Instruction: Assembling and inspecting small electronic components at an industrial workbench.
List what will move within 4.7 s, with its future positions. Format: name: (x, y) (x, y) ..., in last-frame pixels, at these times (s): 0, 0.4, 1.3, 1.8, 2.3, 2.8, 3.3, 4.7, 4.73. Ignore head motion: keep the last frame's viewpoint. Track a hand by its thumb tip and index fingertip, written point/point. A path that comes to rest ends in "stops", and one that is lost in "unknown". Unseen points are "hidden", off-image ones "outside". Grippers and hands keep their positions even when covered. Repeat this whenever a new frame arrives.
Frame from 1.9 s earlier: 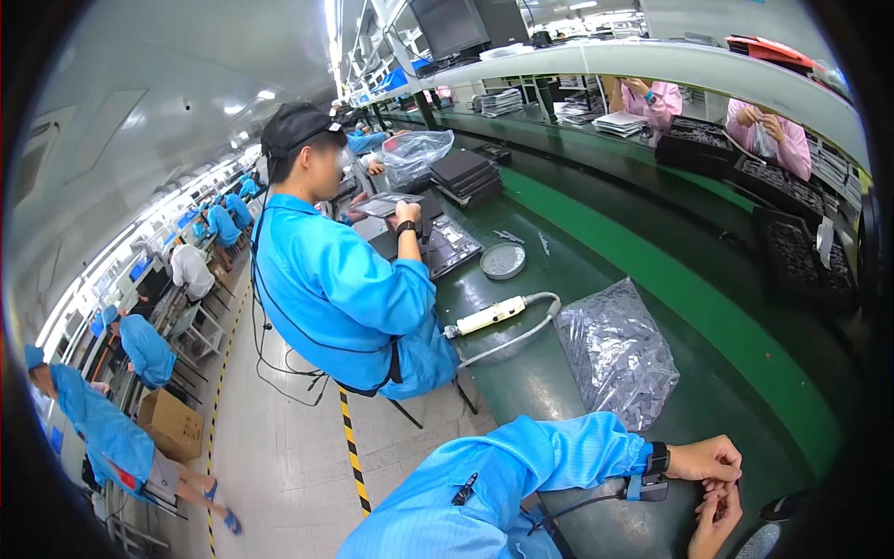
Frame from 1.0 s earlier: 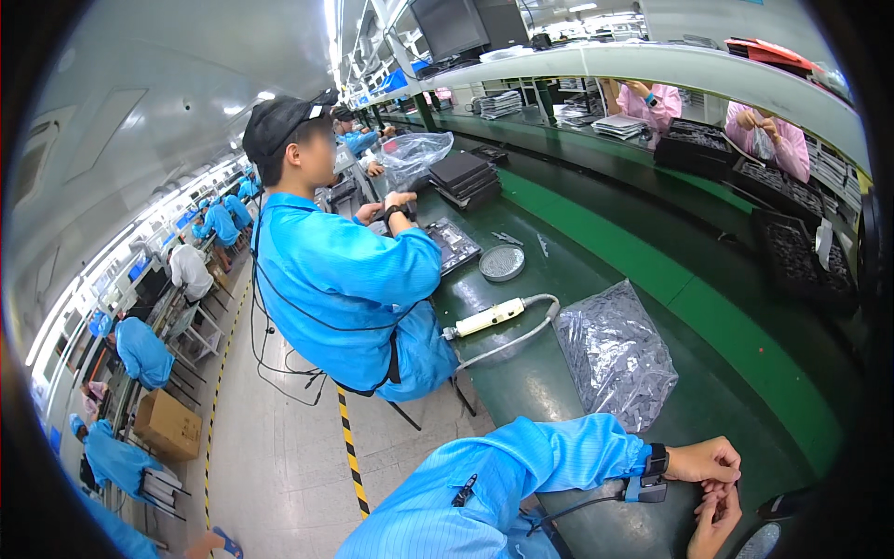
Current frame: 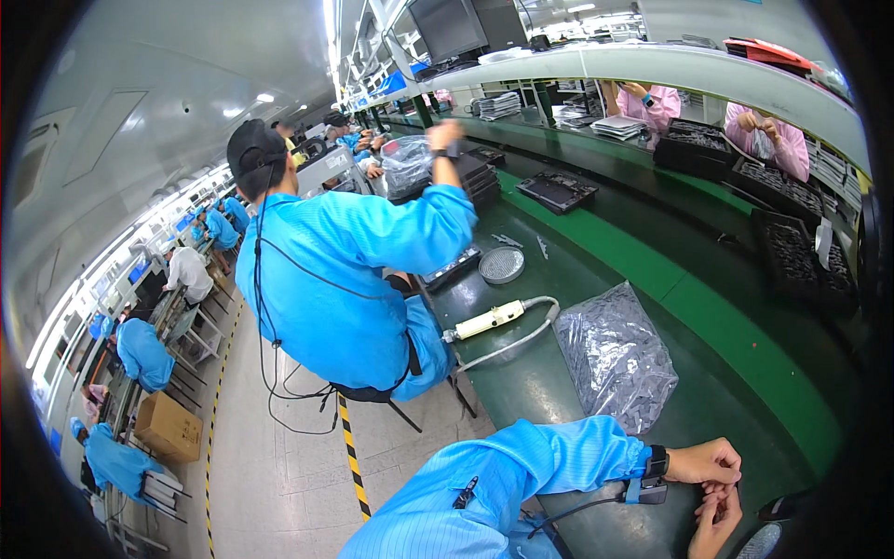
right hand: (714, 501)/(720, 484) (714, 503)/(721, 486) (714, 502)/(723, 481) (713, 501)/(715, 491) (696, 501)/(700, 487) stops

